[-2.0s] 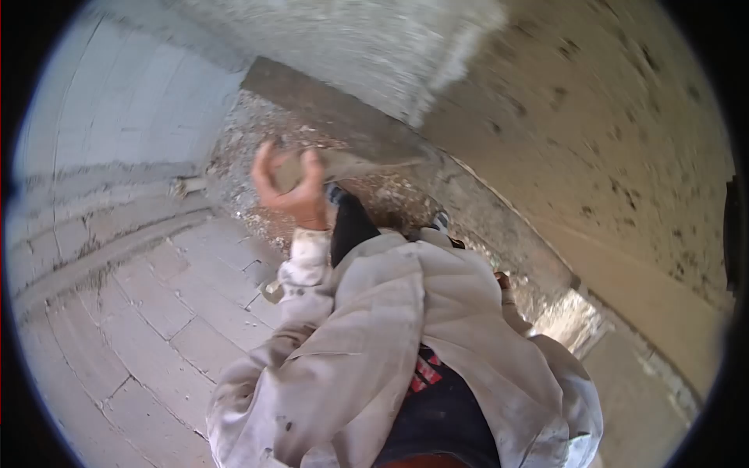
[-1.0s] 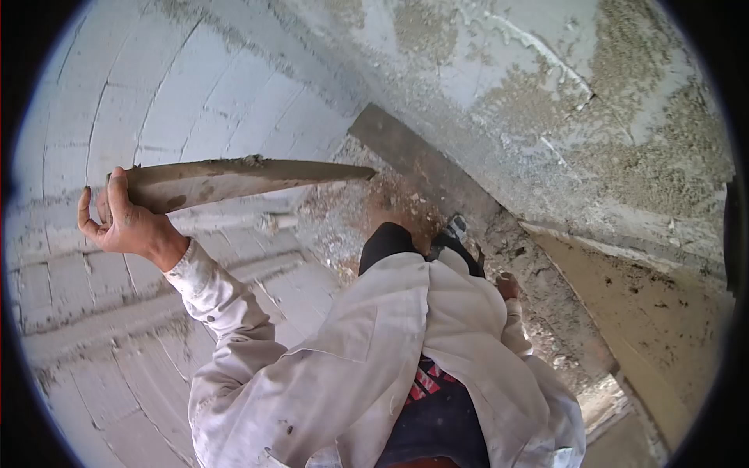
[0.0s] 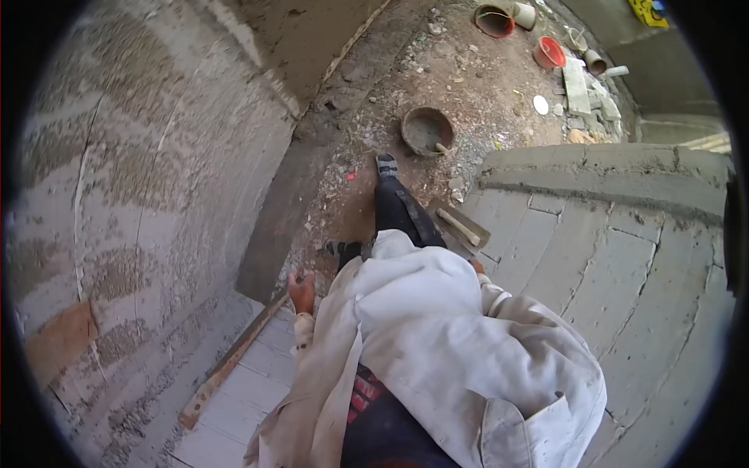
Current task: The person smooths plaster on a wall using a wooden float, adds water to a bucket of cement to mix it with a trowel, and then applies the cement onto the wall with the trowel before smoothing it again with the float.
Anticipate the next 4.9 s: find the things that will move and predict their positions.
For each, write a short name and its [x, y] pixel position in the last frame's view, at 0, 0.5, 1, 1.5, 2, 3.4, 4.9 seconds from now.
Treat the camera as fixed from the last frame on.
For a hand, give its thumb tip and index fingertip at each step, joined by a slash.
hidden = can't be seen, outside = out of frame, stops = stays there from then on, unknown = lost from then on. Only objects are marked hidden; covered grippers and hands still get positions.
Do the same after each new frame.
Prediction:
wooden plastering float: [459, 226] [478, 204] [461, 217] [471, 203] hidden hidden hidden
left hand: [311, 275]/[297, 270] [294, 221]/[280, 214] [348, 155]/[341, 148] [320, 187]/[311, 182] [239, 160]/[227, 157] unknown
right hand: [460, 269]/[464, 265] [472, 206]/[474, 205] [462, 225]/[462, 221] [467, 214]/[473, 222] outside unknown

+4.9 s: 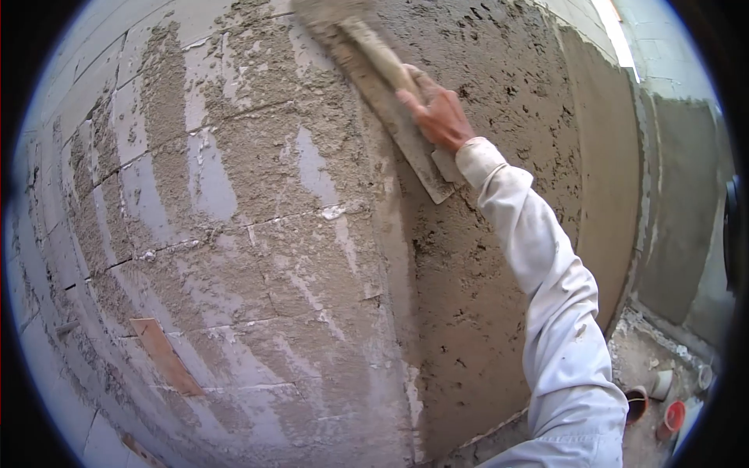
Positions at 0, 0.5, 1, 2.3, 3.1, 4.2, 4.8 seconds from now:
wooden plastering float: hidden [480, 71] [557, 103] [536, 115] [533, 119] [463, 87] [558, 117]

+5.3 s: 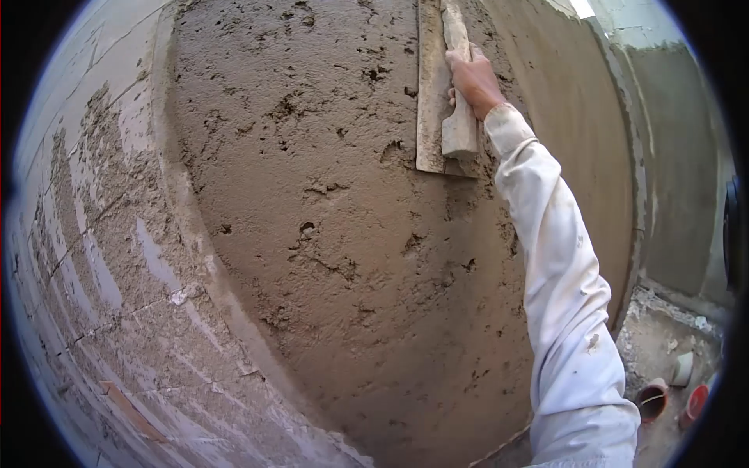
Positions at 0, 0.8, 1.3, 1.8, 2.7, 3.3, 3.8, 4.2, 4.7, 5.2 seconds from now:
wooden plastering float: [448, 82] [294, 331] [416, 391] [378, 386] [438, 435] [445, 445] outside [493, 408] [498, 430] outside
left hand: outside outside [207, 438]/[199, 427] [242, 396]/[220, 378] [261, 398]/[239, 377] [282, 390]/[269, 375] [309, 392]/[300, 379] [305, 393]/[296, 381] [327, 393]/[321, 383] [325, 391]/[321, 382]
right hand: [459, 68]/[467, 65] [300, 371]/[323, 337] [409, 402]/[421, 398] [376, 407]/[388, 403] [424, 446]/[424, 446] [438, 452]/[438, 453] outside [489, 422]/[484, 420] [506, 427]/[498, 428] outside

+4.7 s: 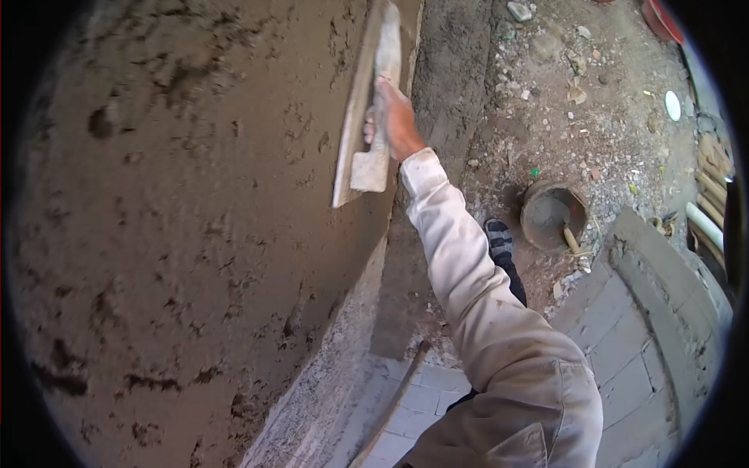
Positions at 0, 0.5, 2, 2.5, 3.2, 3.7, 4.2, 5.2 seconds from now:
wooden plastering float: [372, 105] [407, 309] [392, 383] [377, 332] [367, 338] stops
metal trowel with wooden handle: [569, 235] [569, 235] [569, 235] [569, 235] [575, 219] [451, 264] [426, 247] [536, 254]
left hand: [168, 455]/[157, 455] [166, 441]/[156, 439] [396, 380]/[399, 380] [369, 345]/[382, 336] [383, 320]/[383, 316] [386, 322]/[385, 315] [379, 341]/[377, 335] [389, 317]/[389, 311]
right hand: [380, 86]/[368, 99] [401, 304]/[408, 311] [539, 348]/[541, 341] [583, 248]/[596, 245] [576, 234]/[579, 227] [459, 269]/[460, 264] [413, 245]/[419, 241] [529, 266]/[534, 260]

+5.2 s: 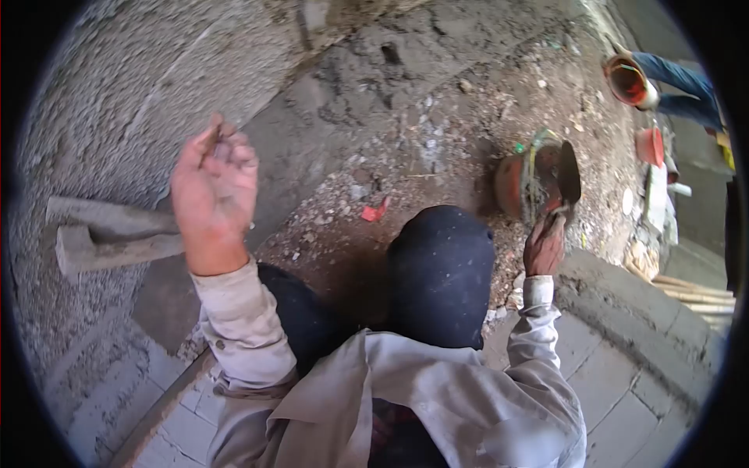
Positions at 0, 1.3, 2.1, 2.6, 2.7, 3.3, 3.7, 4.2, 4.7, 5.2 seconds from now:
metal trowel with wooden handle: [564, 193] [496, 140] [399, 115] [363, 85] [367, 90] [551, 140] [582, 211] [418, 125] [375, 109] [376, 143]
left hand: [204, 130]/[217, 117] [180, 145]/[189, 131] [146, 190]/[152, 178] [147, 205]/[152, 192] [167, 177]/[174, 166] [256, 93]/[267, 86] [259, 98]/[270, 92] [180, 166]/[190, 151] [154, 213]/[161, 195] [128, 252]/[133, 236]
right hand: [537, 218]/[544, 215] [504, 162]/[494, 162] [387, 127]/[387, 131] [362, 75]/[361, 82] [364, 78]/[364, 86] [546, 158]/[537, 159] [564, 225]/[574, 223] [415, 144]/[417, 138] [383, 125]/[388, 126] [369, 144]/[374, 146]

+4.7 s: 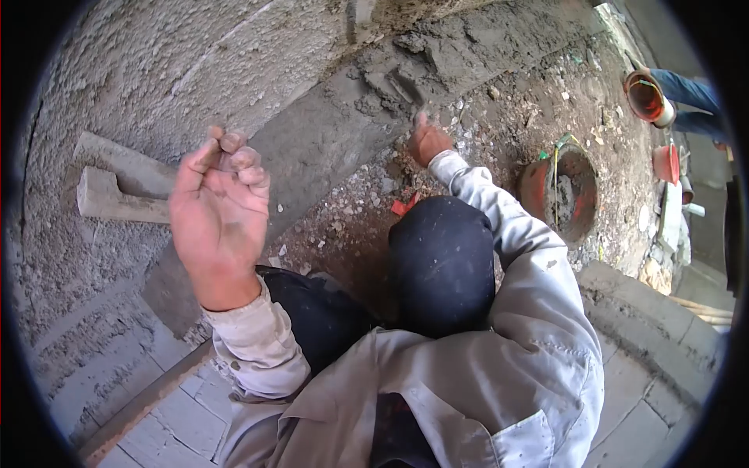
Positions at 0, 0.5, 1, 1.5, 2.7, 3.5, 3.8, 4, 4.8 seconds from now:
metal trowel with wooden handle: [413, 103] [414, 136] [338, 108] [376, 98] [465, 147] [347, 87] [426, 79] [559, 144] [533, 209]
cement bucket with yellow handle: [559, 192] [559, 192] [559, 192] [559, 192] [559, 192] [559, 192] [559, 192] [559, 192] [538, 190]
left hand: [203, 149]/[214, 131] [164, 187]/[173, 171] [160, 194]/[168, 178] [220, 120]/[231, 111] [245, 114]/[257, 104] [184, 177]/[191, 164] [240, 109]/[248, 103] [325, 77]/[331, 76] [533, 178]/[528, 159]
right hand: [419, 120]/[423, 122] [405, 137]/[409, 140] [342, 89]/[349, 93] [368, 90]/[375, 94] [470, 171]/[472, 165] [340, 84]/[340, 86] [419, 98]/[418, 98] [546, 165]/[545, 160] [535, 210]/[533, 208]

